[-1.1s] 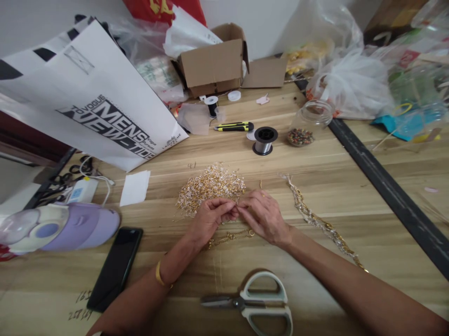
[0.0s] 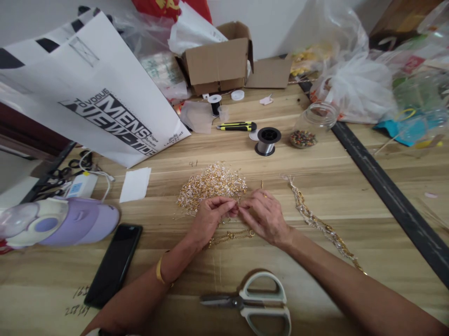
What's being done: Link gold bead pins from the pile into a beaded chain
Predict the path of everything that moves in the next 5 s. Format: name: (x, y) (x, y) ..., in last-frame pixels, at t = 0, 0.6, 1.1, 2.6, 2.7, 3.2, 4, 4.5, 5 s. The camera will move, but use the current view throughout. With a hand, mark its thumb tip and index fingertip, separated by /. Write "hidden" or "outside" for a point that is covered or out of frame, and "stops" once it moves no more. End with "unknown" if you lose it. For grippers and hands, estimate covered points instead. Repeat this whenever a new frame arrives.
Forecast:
right hand: (242, 210)/(240, 210) (242, 210)/(239, 210) (241, 209)/(240, 209) (241, 208)/(238, 207) (241, 208)/(238, 208) (240, 209)/(238, 208) (241, 208)/(240, 208) (241, 209)/(237, 206) (257, 201)/(252, 200)

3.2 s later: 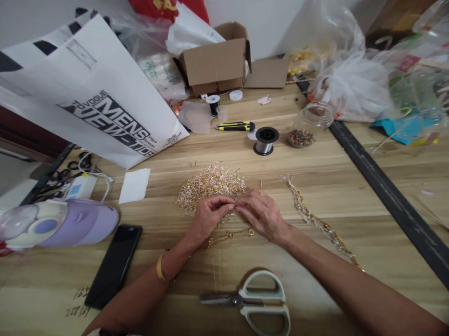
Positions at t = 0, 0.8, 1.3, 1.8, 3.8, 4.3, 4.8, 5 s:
right hand: (239, 209)/(236, 207) (240, 207)/(238, 207) (240, 208)/(236, 206) (255, 201)/(251, 199) unknown

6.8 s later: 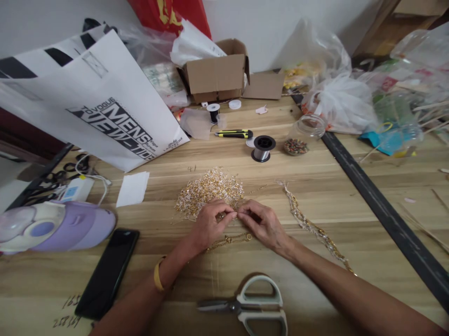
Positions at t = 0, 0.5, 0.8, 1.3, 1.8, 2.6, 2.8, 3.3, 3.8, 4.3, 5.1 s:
thin wire strung with gold beads: (244, 202) (242, 203) (243, 204) (243, 202) (251, 180) stops
left hand: (236, 213)/(235, 219) (234, 215)/(234, 220) (234, 215)/(235, 220) (233, 216)/(233, 221) (225, 207)/(224, 210) (217, 207)/(217, 212) (216, 210)/(217, 216) (215, 201)/(218, 203) (219, 201)/(221, 203) (220, 203)/(221, 206) (223, 203)/(223, 205)
right hand: (241, 215)/(240, 219) (239, 217)/(238, 219) (239, 219)/(236, 220) (239, 220)/(235, 220) (242, 215)/(241, 218) (246, 206)/(246, 210) stops

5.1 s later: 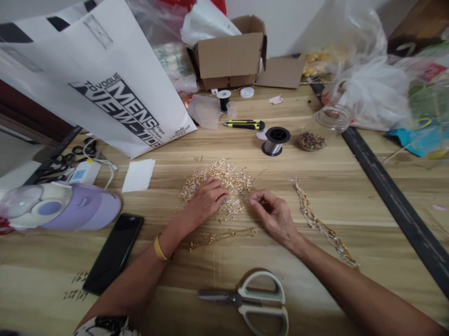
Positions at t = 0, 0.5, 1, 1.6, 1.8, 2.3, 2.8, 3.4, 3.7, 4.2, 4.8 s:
left hand: (229, 195)/(229, 198) (230, 197)/(229, 199) (229, 198)/(229, 201) (233, 196)/(234, 198) (235, 196)/(236, 198) (240, 195)/(239, 198) (242, 195)/(241, 200) (240, 205)/(235, 209) (240, 205)/(236, 209) (242, 207)/(238, 213) (243, 208)/(239, 214)
right hand: (251, 202)/(251, 205) (251, 202)/(251, 206) (251, 202)/(251, 206) (254, 198)/(254, 202) (256, 195)/(256, 199) (257, 194)/(257, 200) (256, 195)/(257, 200) (247, 215)/(246, 217) stops

